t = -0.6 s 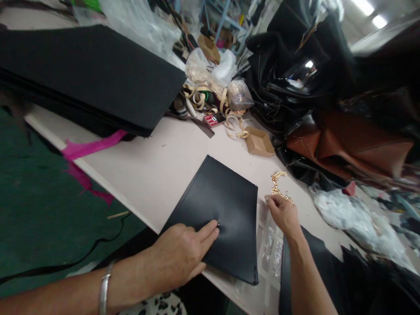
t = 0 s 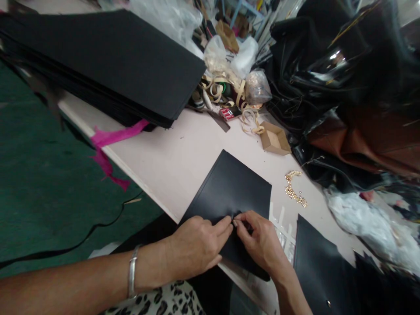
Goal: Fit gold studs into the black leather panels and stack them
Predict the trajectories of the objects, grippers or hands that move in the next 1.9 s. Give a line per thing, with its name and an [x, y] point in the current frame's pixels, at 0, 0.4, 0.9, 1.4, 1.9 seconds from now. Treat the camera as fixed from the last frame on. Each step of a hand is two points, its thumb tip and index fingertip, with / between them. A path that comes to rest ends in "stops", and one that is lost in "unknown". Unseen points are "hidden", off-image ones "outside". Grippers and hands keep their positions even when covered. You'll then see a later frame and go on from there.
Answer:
left hand: [222, 258]/[234, 226] [223, 257]/[232, 228] [221, 247]/[233, 228] stops

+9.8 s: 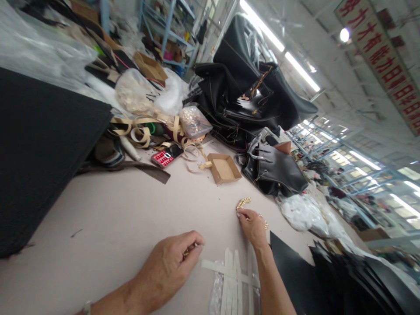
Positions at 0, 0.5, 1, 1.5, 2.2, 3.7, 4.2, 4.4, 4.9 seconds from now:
handful of gold studs: [188, 251] [188, 252] [188, 254] [188, 254] hidden hidden [182, 249] [181, 252] [179, 248]
strip of gold studs: [243, 202] [243, 202] [239, 202] [234, 201] [233, 200] [233, 200] [231, 199] [232, 196] [233, 191]
left hand: [200, 247]/[201, 255] [199, 249]/[201, 256] [199, 248]/[201, 257] [199, 250]/[201, 257] [197, 235]/[199, 233] [199, 237]/[194, 260] [197, 231]/[203, 241] [198, 235]/[204, 242] [197, 228]/[201, 237]
right hand: [242, 214]/[238, 211] [236, 213]/[234, 217] [233, 199]/[235, 201] [233, 207]/[232, 199] [214, 205]/[212, 203] [198, 247]/[190, 251] [239, 207]/[233, 199] [232, 202]/[224, 195] [233, 191]/[228, 189]

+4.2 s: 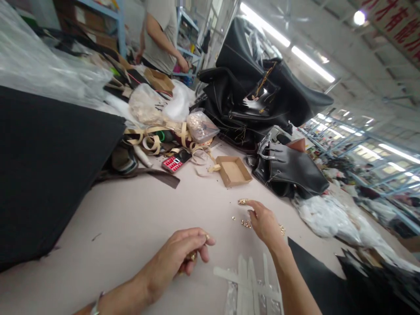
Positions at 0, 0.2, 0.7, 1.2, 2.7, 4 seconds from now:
handful of gold studs: [192, 255] [191, 259] [189, 253] [184, 256] [189, 256] outside
strip of gold studs: [243, 202] [243, 199] [244, 193] [224, 197] [232, 197] [232, 197]
left hand: [207, 236]/[213, 247] [208, 240]/[214, 248] [206, 233]/[211, 242] [206, 236]/[208, 242] [198, 220]/[210, 223] outside
right hand: [252, 211]/[244, 202] [244, 206]/[236, 198] [244, 193]/[239, 192] [225, 190]/[223, 189] [229, 218]/[225, 212] outside

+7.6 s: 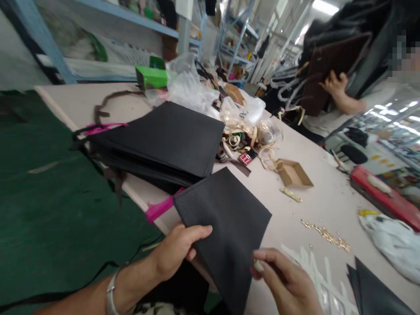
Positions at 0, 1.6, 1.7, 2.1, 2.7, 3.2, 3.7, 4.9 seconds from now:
black leather panel: [224, 229] [263, 228] [246, 227] [248, 232] [245, 236] [246, 231] [246, 231] [247, 234]
small gold stud: hidden [327, 248] [327, 248] [314, 241] [305, 236] [250, 238] [247, 236] [247, 236]
left hand: [213, 230]/[206, 243] [231, 252]/[262, 229] [230, 260]/[253, 240] [232, 266]/[247, 244] [241, 269]/[249, 248] [245, 272]/[249, 249] [245, 271]/[249, 249] [243, 267]/[247, 258]

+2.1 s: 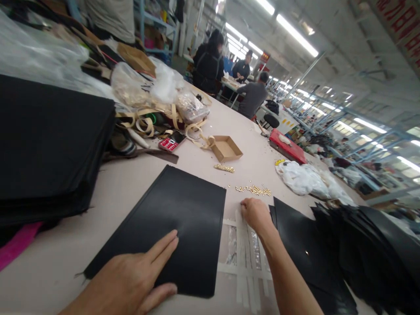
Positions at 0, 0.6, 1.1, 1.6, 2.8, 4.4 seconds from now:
black leather panel: [174, 232] [178, 234] [180, 228] [182, 226] [187, 227] [289, 256]
small gold stud: [242, 205] [234, 204] [167, 243] [166, 241] [170, 239] hidden
left hand: [160, 279]/[177, 244] [169, 278]/[178, 248] [171, 281]/[176, 250] [170, 280]/[177, 250] [165, 279]/[174, 262] [136, 288]/[158, 235]
right hand: [247, 206]/[242, 205] [237, 207]/[234, 205] [180, 238]/[178, 238] [180, 237]/[179, 240] [183, 236]/[180, 235] [240, 263]/[238, 246]

